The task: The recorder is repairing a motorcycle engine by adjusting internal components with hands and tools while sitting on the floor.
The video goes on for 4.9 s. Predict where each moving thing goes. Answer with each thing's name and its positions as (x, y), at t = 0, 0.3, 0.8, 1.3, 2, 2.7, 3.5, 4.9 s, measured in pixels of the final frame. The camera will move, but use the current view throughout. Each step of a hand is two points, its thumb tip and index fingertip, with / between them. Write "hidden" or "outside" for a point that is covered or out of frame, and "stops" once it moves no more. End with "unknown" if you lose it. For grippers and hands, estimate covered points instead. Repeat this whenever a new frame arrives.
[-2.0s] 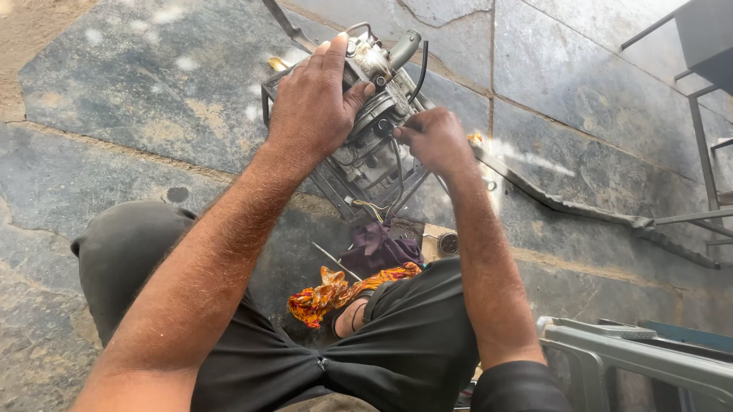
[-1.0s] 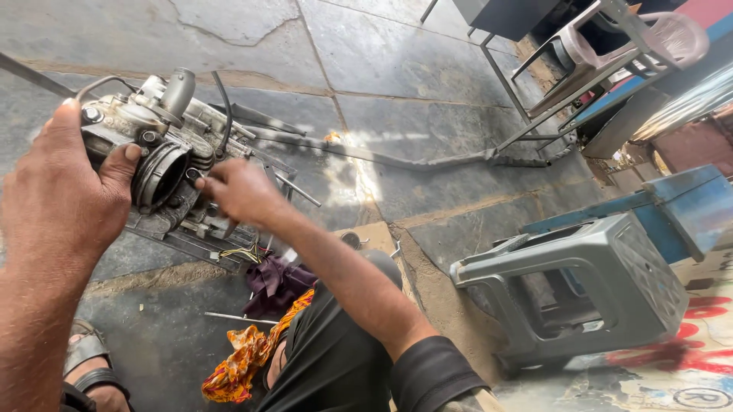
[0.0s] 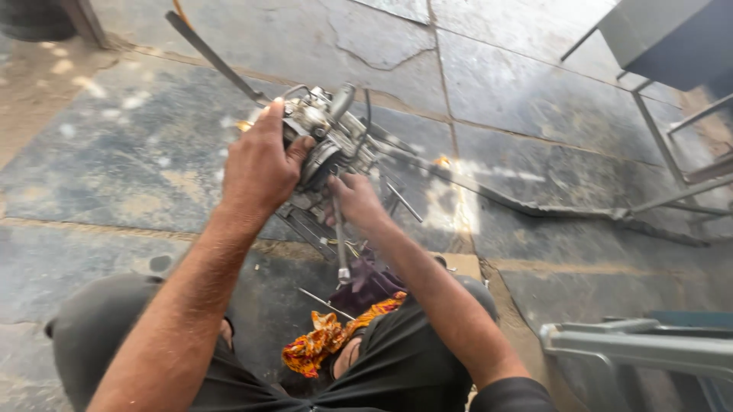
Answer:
silver ring spanner: (339, 227) (379, 215) (374, 208) (371, 191) (343, 221) (394, 189) (366, 216) (337, 235)
left hand: (311, 138)/(274, 102) (307, 138)/(271, 102) (309, 135)/(271, 99) (299, 131)/(261, 93) (303, 136)/(266, 98) (313, 143)/(276, 104) (311, 140)/(273, 105) (297, 143)/(262, 108)
right hand: (330, 178)/(326, 194) (351, 188)/(350, 192) (343, 172)/(347, 184) (338, 172)/(343, 182) (327, 177)/(326, 188) (350, 171)/(354, 180) (332, 192)/(336, 196) (309, 197)/(311, 214)

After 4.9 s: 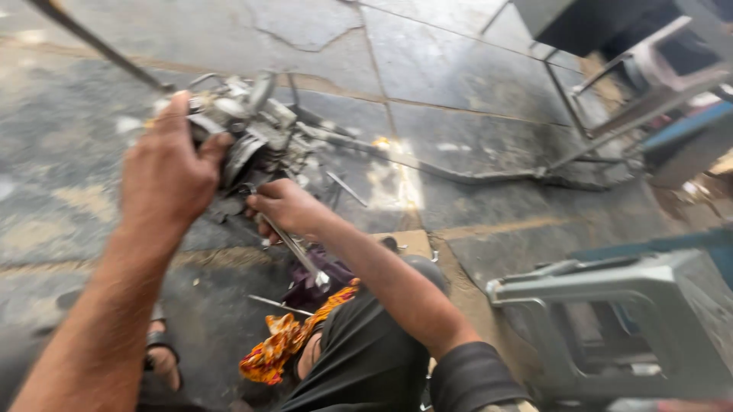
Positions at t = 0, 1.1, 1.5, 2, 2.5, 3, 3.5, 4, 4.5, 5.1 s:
silver ring spanner: (284, 236) (309, 189) (296, 209) (309, 191) (291, 219) (321, 186) (302, 217) (312, 174) (318, 192) (291, 214)
left hand: (225, 138)/(176, 99) (224, 139)/(176, 97) (223, 138)/(175, 97) (227, 138)/(177, 97) (233, 138)/(190, 101) (240, 143)/(191, 104) (236, 139)/(187, 100) (233, 138)/(184, 98) stops
right hand: (248, 198)/(253, 216) (250, 198)/(266, 199) (244, 188)/(252, 196) (246, 192)/(259, 187) (250, 188)/(260, 195) (254, 197)/(262, 186) (257, 185)/(267, 196) (252, 185)/(262, 184) stops

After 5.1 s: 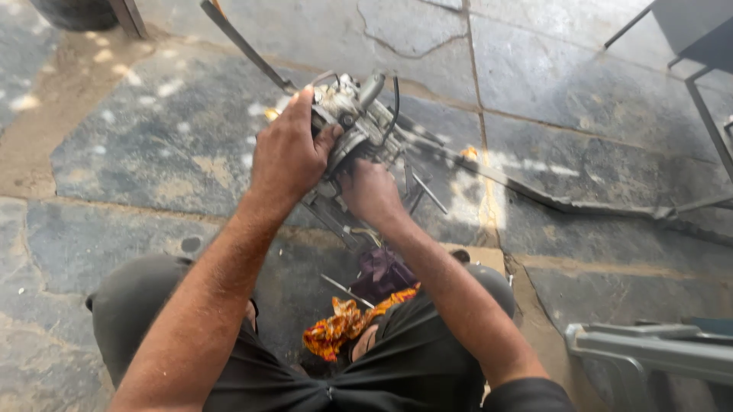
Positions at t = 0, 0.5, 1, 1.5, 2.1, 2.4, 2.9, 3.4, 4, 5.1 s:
silver ring spanner: (372, 206) (427, 194) (410, 204) (414, 206) (415, 208) (416, 190) (406, 187) (374, 222) (403, 176) (360, 231)
left hand: (337, 126)/(303, 89) (343, 133)/(307, 92) (342, 135)/(308, 93) (337, 133)/(299, 78) (313, 184)/(280, 118) (314, 189)/(267, 100) (321, 185)/(271, 107) (323, 185)/(277, 108) stops
right hand: (343, 176)/(350, 175) (411, 158)/(400, 157) (398, 160)/(388, 172) (383, 202)/(386, 187) (401, 217)/(372, 207) (395, 201)/(370, 180) (373, 177)/(370, 172) (359, 199)/(366, 195) (364, 175)/(368, 175) (351, 200)/(349, 198)

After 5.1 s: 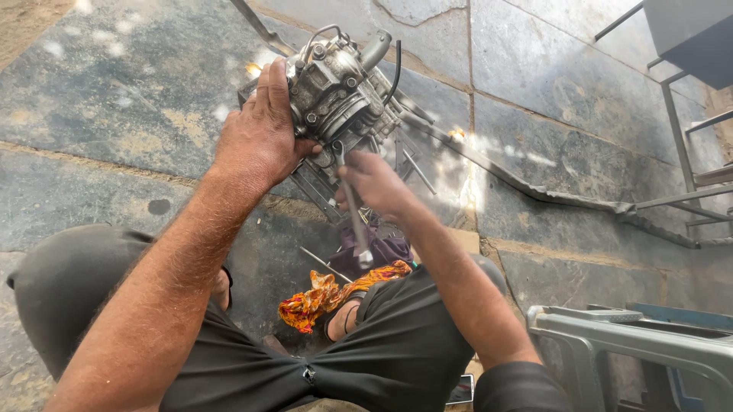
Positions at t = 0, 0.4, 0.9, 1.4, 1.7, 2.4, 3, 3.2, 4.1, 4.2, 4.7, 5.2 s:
silver ring spanner: (352, 204) (405, 168) (374, 189) (406, 168) (404, 150) (403, 175) (357, 200) (396, 178) (393, 176) (404, 166) (375, 189) (392, 168)
right hand: (345, 170)/(343, 168) (368, 152)/(371, 152) (349, 157)/(357, 167) (368, 147)/(375, 159) (354, 145)/(364, 150) (369, 150)/(371, 147) (344, 153)/(339, 169) (373, 147)/(374, 155) (357, 153)/(357, 163) (363, 148)/(367, 155) (349, 150)/(360, 157) (362, 150)/(365, 154)

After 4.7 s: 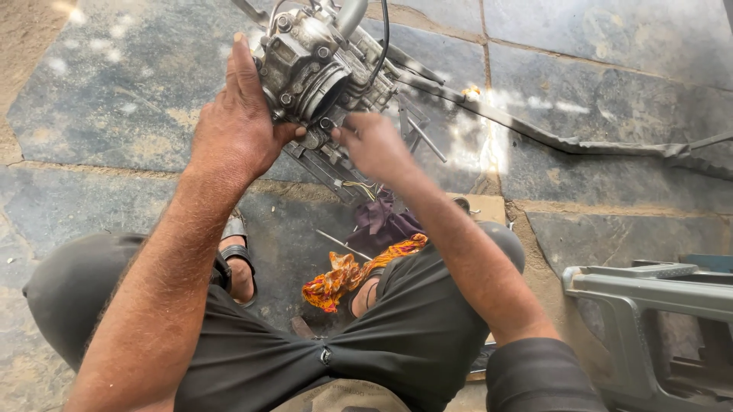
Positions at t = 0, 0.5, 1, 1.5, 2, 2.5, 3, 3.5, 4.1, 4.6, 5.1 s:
silver ring spanner: (369, 168) (385, 143) (365, 137) (320, 155) (302, 155) (310, 159) (308, 158) (309, 155) (389, 153) (383, 134) (373, 158)
left hand: (302, 138)/(233, 39) (296, 135)/(232, 39) (293, 133)/(237, 33) (291, 128)/(230, 36) (286, 130)/(247, 35) (285, 129)/(250, 36) (285, 129)/(247, 39) (284, 129)/(248, 39) (277, 135)/(222, 40) (277, 136)/(226, 45) (274, 134)/(218, 43)
right hand: (334, 130)/(348, 136) (349, 128)/(355, 132) (354, 106)/(345, 111) (340, 105)/(322, 119) (339, 105)/(316, 116) (342, 108)/(307, 139) (346, 109)/(313, 139) (346, 111)/(317, 135) (352, 138)/(365, 149) (336, 128)/(356, 129) (339, 131)/(338, 144)

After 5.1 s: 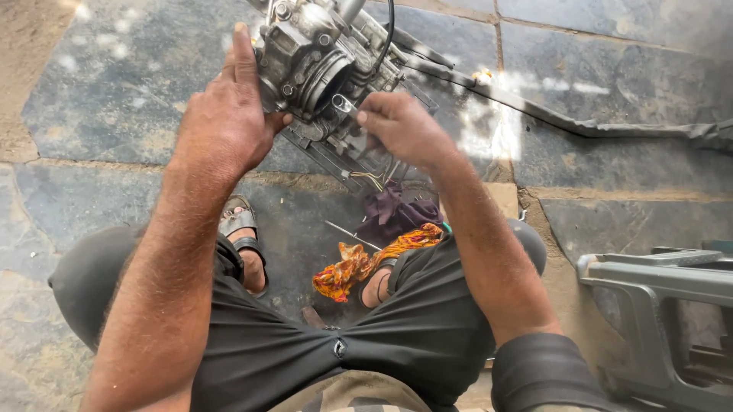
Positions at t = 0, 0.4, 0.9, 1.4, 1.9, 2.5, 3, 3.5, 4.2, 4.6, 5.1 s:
silver ring spanner: (392, 143) (402, 113) (385, 152) (395, 136) (408, 132) (364, 174) (401, 132) (395, 144) (361, 179) (398, 139) (359, 175)
left hand: (289, 121)/(229, 26) (291, 124)/(234, 28) (294, 126)/(233, 31) (294, 125)/(238, 29) (294, 126)/(236, 29) (292, 128)/(233, 31) (295, 126)/(234, 31) (295, 124)/(237, 26) (295, 123)/(240, 26) (291, 130)/(253, 47) (321, 123)/(234, 35)
right hand: (356, 116)/(355, 129) (348, 112)/(362, 119) (353, 124)/(349, 138) (343, 118)/(362, 121) (362, 112)/(364, 114) (333, 131)/(334, 142) (348, 118)/(352, 118) (356, 114)/(362, 130) (337, 123)/(336, 133) (345, 124)/(355, 131) (336, 126)/(337, 143)

